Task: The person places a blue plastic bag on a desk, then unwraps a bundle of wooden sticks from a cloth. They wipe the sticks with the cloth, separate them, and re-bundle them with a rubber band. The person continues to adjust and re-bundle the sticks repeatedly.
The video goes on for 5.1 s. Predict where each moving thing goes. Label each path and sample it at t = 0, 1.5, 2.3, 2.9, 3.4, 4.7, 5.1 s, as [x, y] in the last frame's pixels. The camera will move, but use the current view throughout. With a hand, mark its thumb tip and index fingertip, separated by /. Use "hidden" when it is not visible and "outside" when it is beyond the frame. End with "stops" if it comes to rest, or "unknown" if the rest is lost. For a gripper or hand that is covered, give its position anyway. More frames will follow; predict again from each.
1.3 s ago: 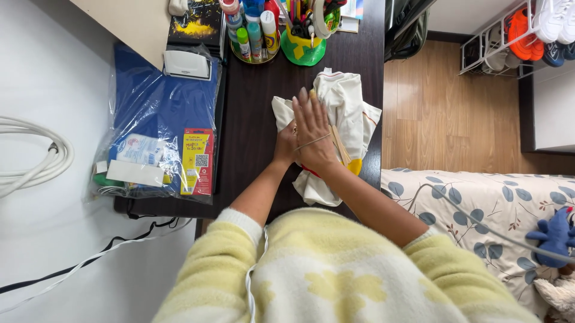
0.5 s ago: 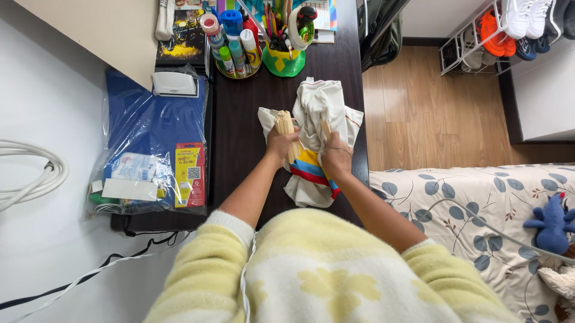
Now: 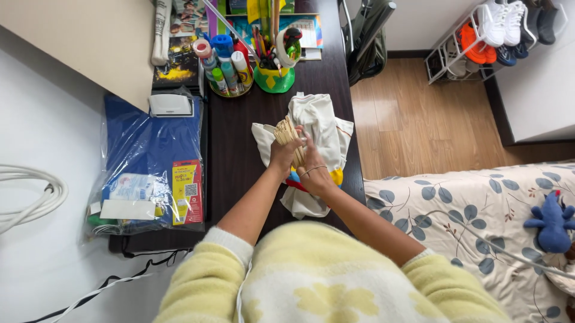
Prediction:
bundle of wooden craft sticks: [290, 141] [312, 142] [305, 127] [301, 151] [299, 167] [290, 156] [281, 164]
left hand: [307, 139]/[300, 129] [329, 161]/[306, 106] [277, 119]/[295, 111] [307, 159]/[307, 148] [326, 150]/[322, 129] [303, 155]/[297, 147] [294, 165]/[289, 157]
right hand: [297, 168]/[305, 128] [297, 126]/[308, 130] [286, 119]/[299, 114] [274, 160]/[283, 156] [282, 167]/[286, 163] [277, 181]/[279, 161] [270, 169]/[276, 136]

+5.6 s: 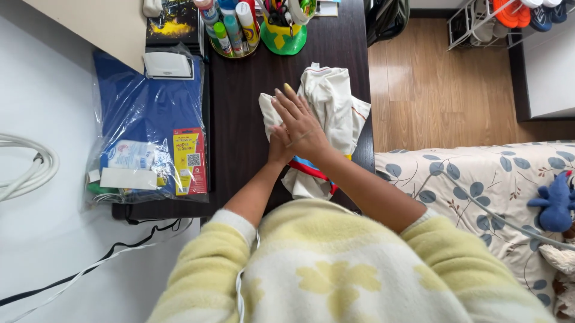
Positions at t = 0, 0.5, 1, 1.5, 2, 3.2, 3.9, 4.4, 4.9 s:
bundle of wooden craft sticks: [293, 123] [299, 112] [308, 120] [324, 113] [310, 116] [278, 142] [332, 128] [355, 110] [344, 108]
left hand: [302, 134]/[300, 120] [312, 137]/[313, 120] [303, 147]/[313, 132] [292, 117]/[293, 112] [304, 107]/[299, 102] [267, 124]/[265, 129] [308, 95]/[308, 108] [326, 89]/[327, 105] [277, 64]/[281, 78]
right hand: [267, 128]/[269, 98] [274, 125]/[279, 101] [293, 105]/[302, 104] [301, 124]/[306, 119] [288, 132]/[296, 115] [251, 149]/[269, 135] [309, 138]/[320, 125] [335, 123]/[345, 107] [320, 120]/[329, 108]

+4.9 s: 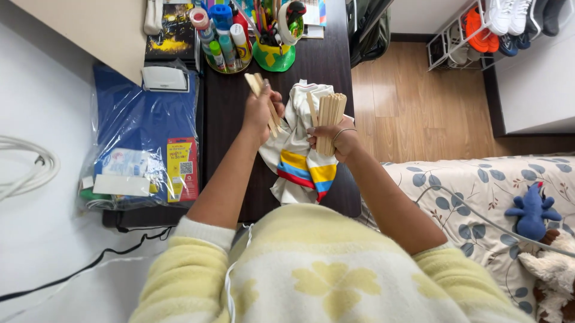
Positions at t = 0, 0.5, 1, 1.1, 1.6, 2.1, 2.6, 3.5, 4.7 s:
bundle of wooden craft sticks: [330, 121] [312, 121] [315, 120] [319, 120] [319, 117] [321, 118] [318, 120] [319, 118] [305, 121]
left hand: [268, 80]/[272, 93] [306, 100]/[297, 112] [310, 103]/[299, 110] [297, 92]/[290, 103] [274, 86]/[282, 93] [293, 85]/[292, 95] [310, 99]/[302, 107] [312, 97]/[305, 104] [315, 111]/[308, 114]
right hand: [308, 132]/[316, 121] [289, 133]/[298, 121] [293, 128]/[301, 119] [297, 124]/[304, 120] [297, 125]/[306, 118] [299, 127]/[307, 119] [297, 129]/[300, 120] [302, 119]/[308, 112] [294, 128]/[301, 121]

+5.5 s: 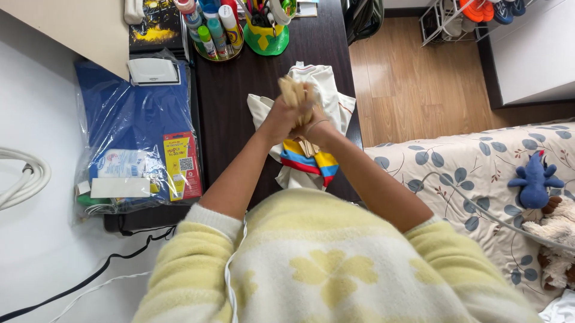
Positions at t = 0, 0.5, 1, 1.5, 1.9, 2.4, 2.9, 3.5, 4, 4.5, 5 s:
bundle of wooden craft sticks: [296, 103] [282, 131] [277, 124] [273, 116] [287, 117] [288, 114] [282, 132] [290, 129] [325, 80] [310, 82] [309, 93]
left hand: [315, 107]/[311, 90] [291, 128]/[292, 128] [293, 121]/[294, 123] [289, 121]/[278, 109] [311, 116]/[298, 111] [303, 116]/[293, 110] [297, 132]/[291, 133] [307, 138]/[302, 128] [256, 91]/[286, 86] [253, 78]/[295, 57] [327, 58]/[328, 29]
right hand: [288, 118]/[306, 95] [286, 126]/[294, 88] [258, 150]/[261, 114] [317, 137]/[334, 116] [324, 117]/[326, 122] [286, 138]/[297, 102] [282, 123]/[289, 89] [281, 137]/[295, 90] [311, 54]/[321, 58] [278, 82]/[287, 84] [300, 102]/[302, 97]

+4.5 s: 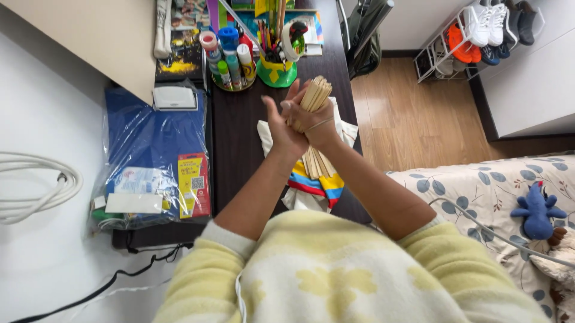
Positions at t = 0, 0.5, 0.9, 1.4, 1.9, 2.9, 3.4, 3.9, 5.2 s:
bundle of wooden craft sticks: [311, 101] [310, 112] [305, 107] [289, 109] [276, 133] [295, 127] [292, 140] [290, 145] [276, 141]
left hand: [261, 98]/[298, 82] [326, 79]/[327, 58] [331, 108]/[329, 99] [306, 93]/[306, 106] [290, 112]/[283, 121] [313, 114]/[304, 116] [307, 138]/[298, 126] [299, 148]/[295, 143] [294, 146]/[288, 141]
right hand: [283, 101]/[291, 102] [302, 120]/[304, 116] [296, 120]/[305, 118] [295, 141]/[305, 129] [319, 158]/[327, 151] [301, 142]/[306, 116] [307, 161]/[295, 152] [286, 143]/[287, 117] [308, 165]/[318, 154]

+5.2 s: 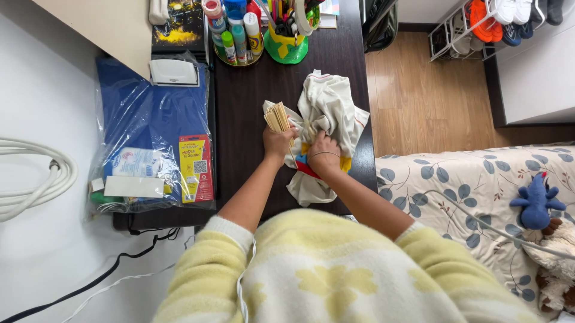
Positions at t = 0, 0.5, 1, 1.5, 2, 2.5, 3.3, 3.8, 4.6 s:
bundle of wooden craft sticks: [279, 124] [278, 118] [287, 108] [290, 114] [304, 127] hidden hidden [293, 126] [309, 132]
left hand: [298, 131]/[292, 124] [301, 117]/[289, 110] [308, 113]/[295, 102] [313, 119]/[301, 113] [317, 136]/[311, 123] [302, 130]/[303, 125] [305, 139]/[306, 127] [307, 139]/[309, 123] [289, 150]/[287, 132]
right hand: [311, 148]/[322, 138] [313, 150]/[320, 143] [311, 130]/[317, 130] [300, 143]/[306, 112] [307, 113]/[318, 89] [284, 132]/[282, 109] [285, 133]/[284, 127] [288, 134]/[297, 100] [290, 138]/[293, 131]

